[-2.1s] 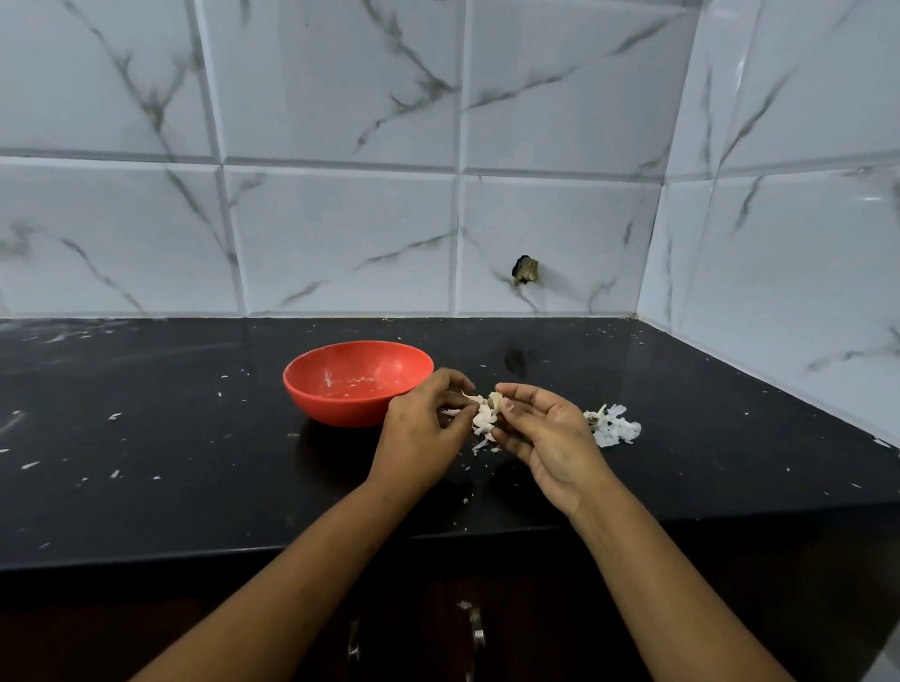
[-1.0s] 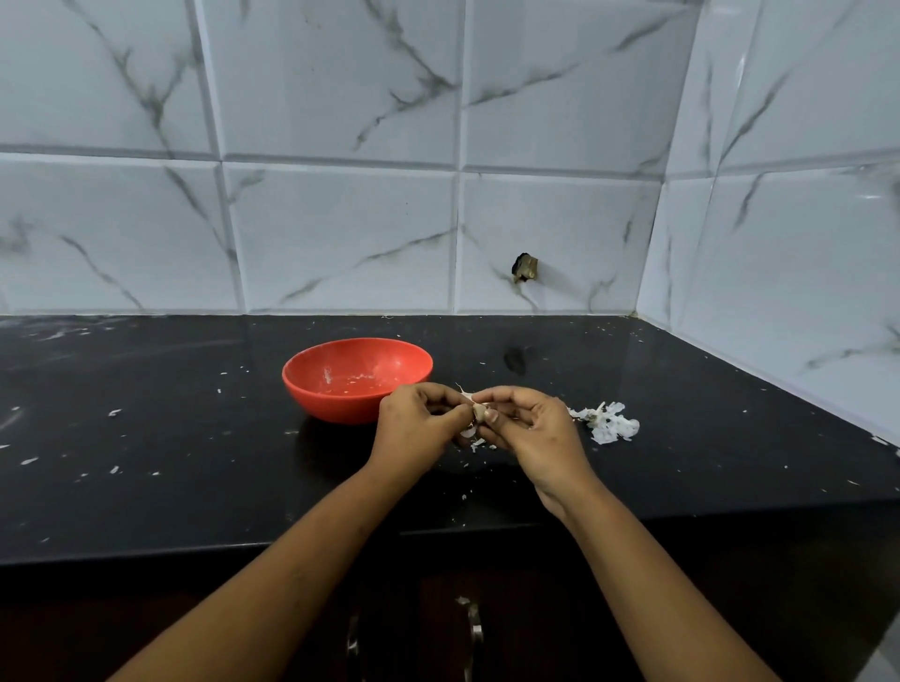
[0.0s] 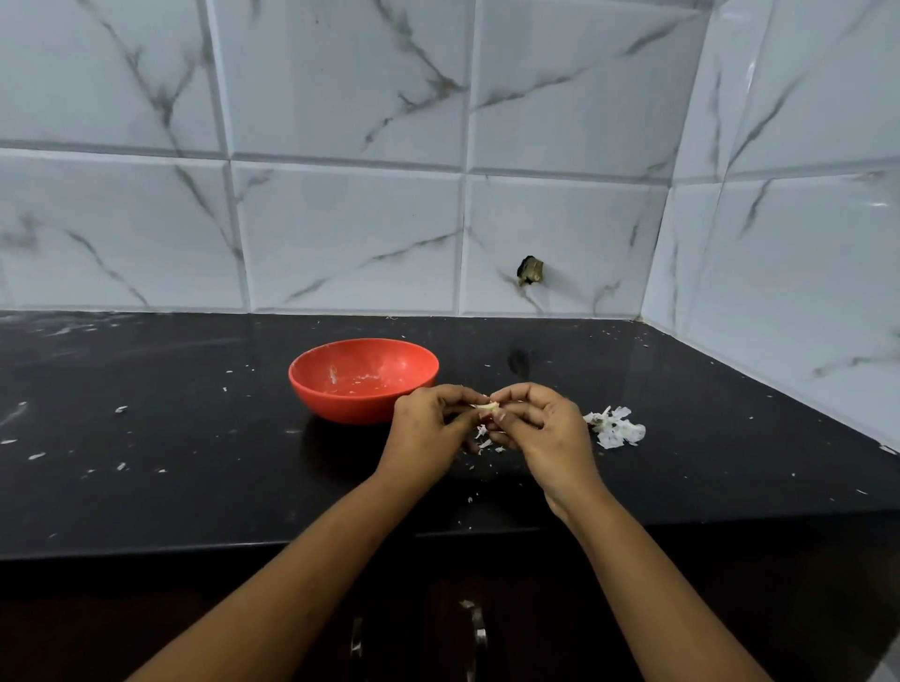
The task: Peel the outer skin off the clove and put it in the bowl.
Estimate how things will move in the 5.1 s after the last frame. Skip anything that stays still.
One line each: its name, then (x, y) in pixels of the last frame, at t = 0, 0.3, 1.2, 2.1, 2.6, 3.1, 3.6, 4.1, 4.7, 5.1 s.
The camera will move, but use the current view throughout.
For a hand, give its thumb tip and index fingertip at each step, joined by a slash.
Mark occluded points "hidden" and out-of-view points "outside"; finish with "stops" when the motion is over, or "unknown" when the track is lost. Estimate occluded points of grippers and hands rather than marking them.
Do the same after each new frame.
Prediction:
left hand: (483, 412)/(493, 404) (472, 408)/(481, 407) (476, 416)/(482, 417) (472, 414)/(485, 418) (468, 407)/(474, 409) (474, 406)/(478, 402) (472, 411)/(490, 400) (471, 409)/(489, 396) (487, 414)/(502, 393) (481, 412)/(502, 398)
right hand: (492, 411)/(490, 404) (486, 408)/(481, 403) (486, 421)/(497, 418) (495, 419)/(497, 422) (486, 421)/(488, 427) (496, 412)/(489, 418) (496, 414)/(492, 422) (494, 419)/(487, 428) (493, 421)/(501, 440) (503, 413)/(498, 431)

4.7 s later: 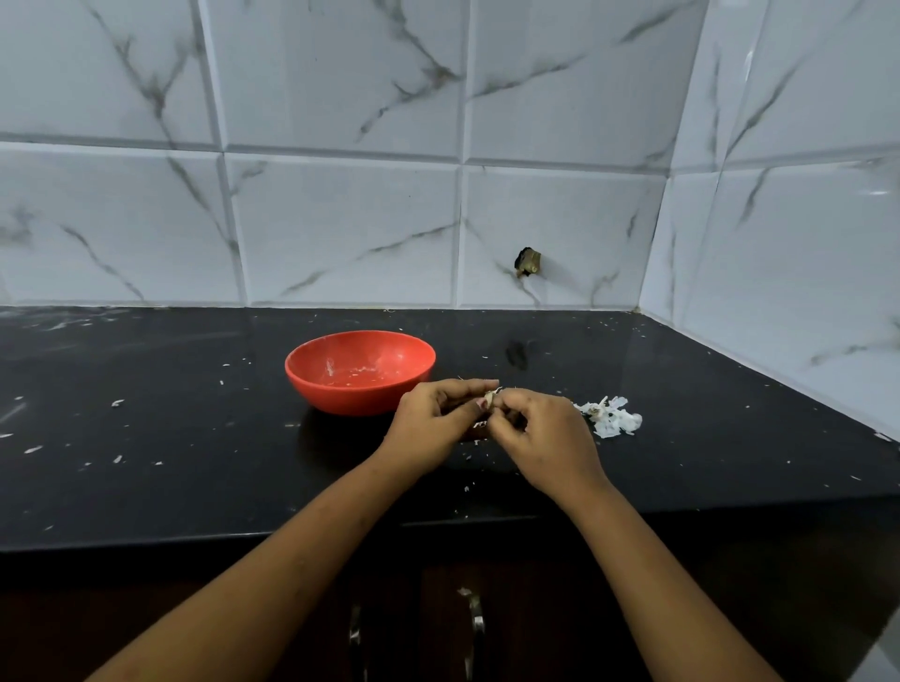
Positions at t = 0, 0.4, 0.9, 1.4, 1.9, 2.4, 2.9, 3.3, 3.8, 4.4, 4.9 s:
garlic clove: (489, 399) (487, 401) (470, 405) (489, 402) (483, 399) (484, 399) (481, 398) (478, 399) (485, 398) (487, 397) (505, 387)
left hand: (484, 404)/(498, 383) (477, 402)/(498, 388) (468, 408)/(481, 393) (483, 408)/(484, 397) (476, 396)/(477, 417) (475, 394)/(479, 412) (473, 392)/(479, 400) (472, 381)/(483, 370) (479, 393)/(487, 390) (473, 400)/(484, 399) (472, 401)/(472, 407)
right hand: (490, 411)/(497, 430) (500, 403)/(494, 421) (499, 409)/(507, 427) (492, 404)/(494, 404) (486, 402)/(493, 409) (492, 393)/(485, 402) (521, 402)/(495, 397) (475, 390)/(460, 372) (489, 397)/(485, 382) (489, 393)/(480, 379) (501, 387)/(503, 376)

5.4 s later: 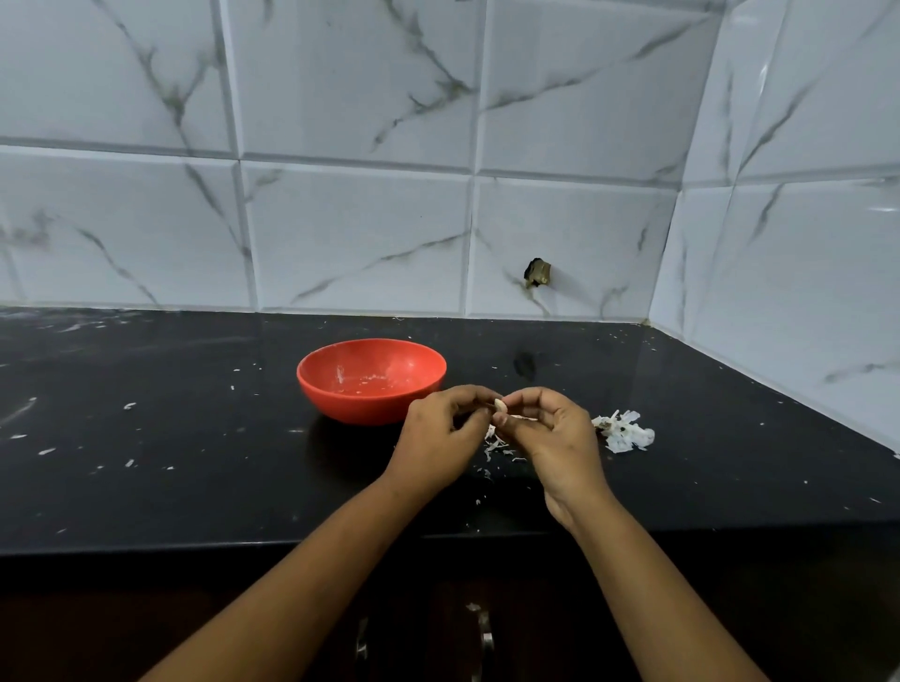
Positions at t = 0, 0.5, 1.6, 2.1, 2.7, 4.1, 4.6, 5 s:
left hand: (483, 412)/(504, 402) (492, 412)/(504, 401) (490, 413)/(499, 420) (489, 413)/(503, 411) (485, 413)/(504, 409) (473, 412)/(496, 396) stops
right hand: (490, 416)/(498, 405) (486, 416)/(502, 417) (483, 431)/(495, 422) (483, 430)/(500, 414) (485, 429)/(505, 421) (502, 415)/(498, 429) (514, 404)/(498, 413) (496, 414)/(501, 400)

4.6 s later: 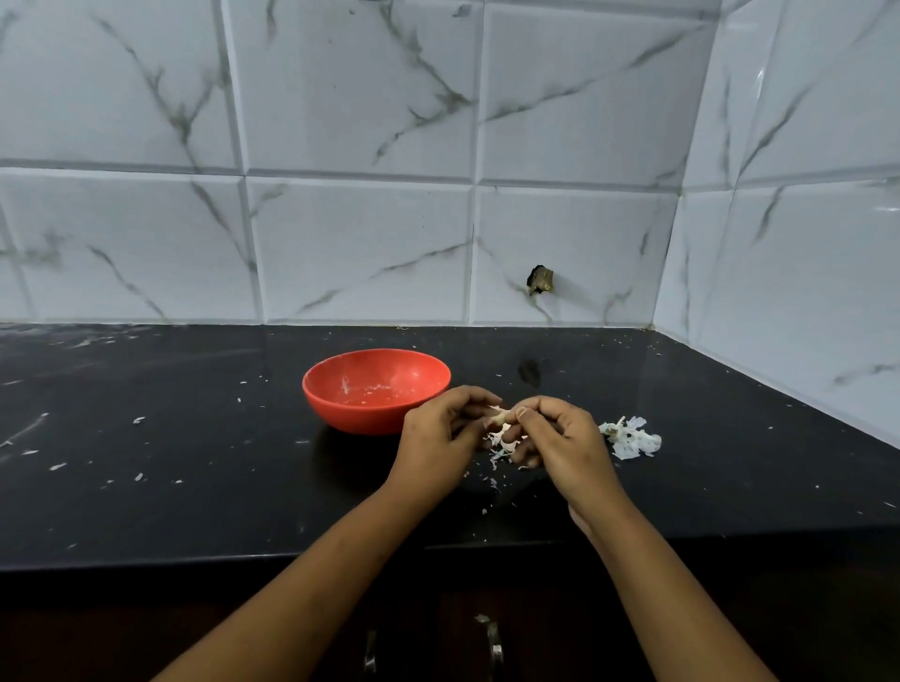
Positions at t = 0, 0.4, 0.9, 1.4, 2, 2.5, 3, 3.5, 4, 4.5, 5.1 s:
right hand: (519, 412)/(503, 421) (501, 423)/(505, 408) (490, 425)/(505, 422) (490, 426)/(507, 425) (491, 424)/(507, 426) (490, 427)/(506, 429) (492, 424)/(506, 427) (492, 422)/(502, 418) (488, 425)/(503, 431) stops

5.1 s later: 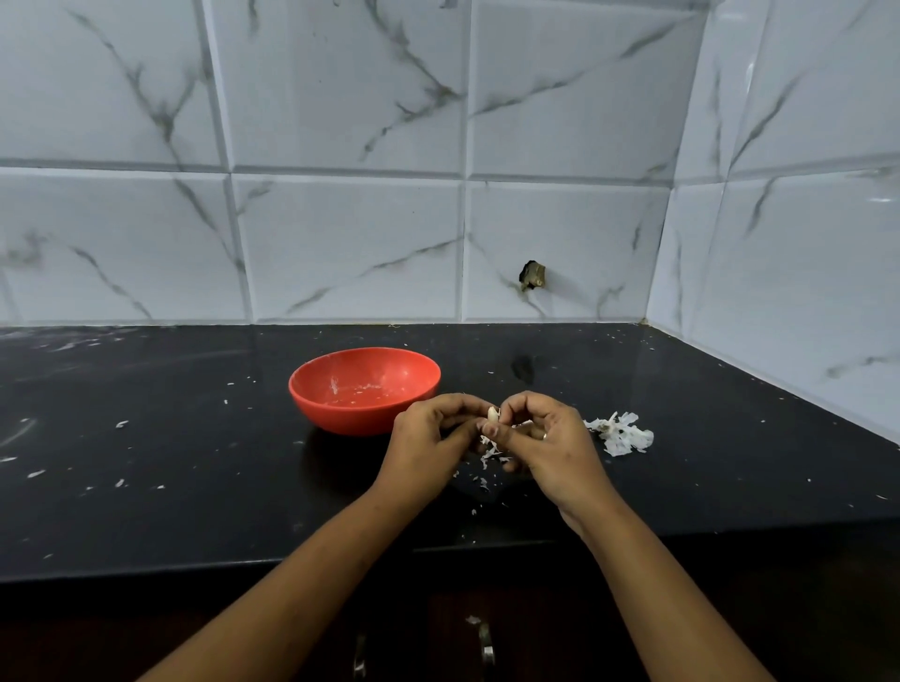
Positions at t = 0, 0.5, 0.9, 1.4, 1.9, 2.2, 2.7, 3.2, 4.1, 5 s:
garlic clove: (492, 415) (494, 415) (494, 416) (494, 419) (494, 420) (493, 419) (492, 419) (492, 417) (466, 402) (482, 414)
left hand: (479, 427)/(499, 414) (484, 425)/(504, 407) (486, 424)/(497, 412) (480, 421)/(492, 406) (484, 422)/(497, 407) (485, 422)/(503, 412) (482, 420)/(503, 411) (485, 415)/(500, 418) (463, 399)/(470, 400) (481, 410)/(483, 415)
right hand: (478, 427)/(498, 427) (479, 426)/(498, 424) (481, 424)/(490, 402) (486, 428)/(491, 409) (485, 428)/(495, 416) (485, 430)/(496, 423) (480, 423)/(494, 416) (480, 419)/(496, 424) (493, 429)/(504, 431) (483, 418)/(476, 431)

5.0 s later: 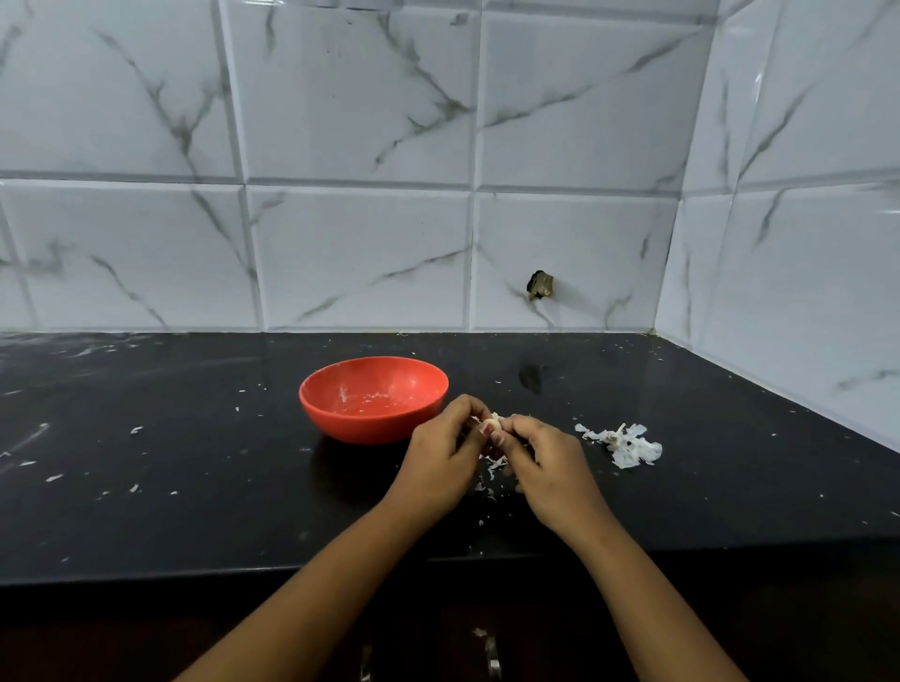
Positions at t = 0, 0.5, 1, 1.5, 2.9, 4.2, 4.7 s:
left hand: (488, 420)/(490, 426) (478, 424)/(485, 452) (486, 427)/(490, 444) (482, 428)/(487, 428) (482, 440)/(487, 443) (483, 436)/(488, 434) (481, 441)/(487, 433)
right hand: (491, 428)/(484, 441) (488, 440)/(483, 456) (496, 435)/(475, 440) (494, 441)/(498, 469) (491, 442)/(506, 468) (484, 442)/(500, 449) (518, 442)/(501, 433)

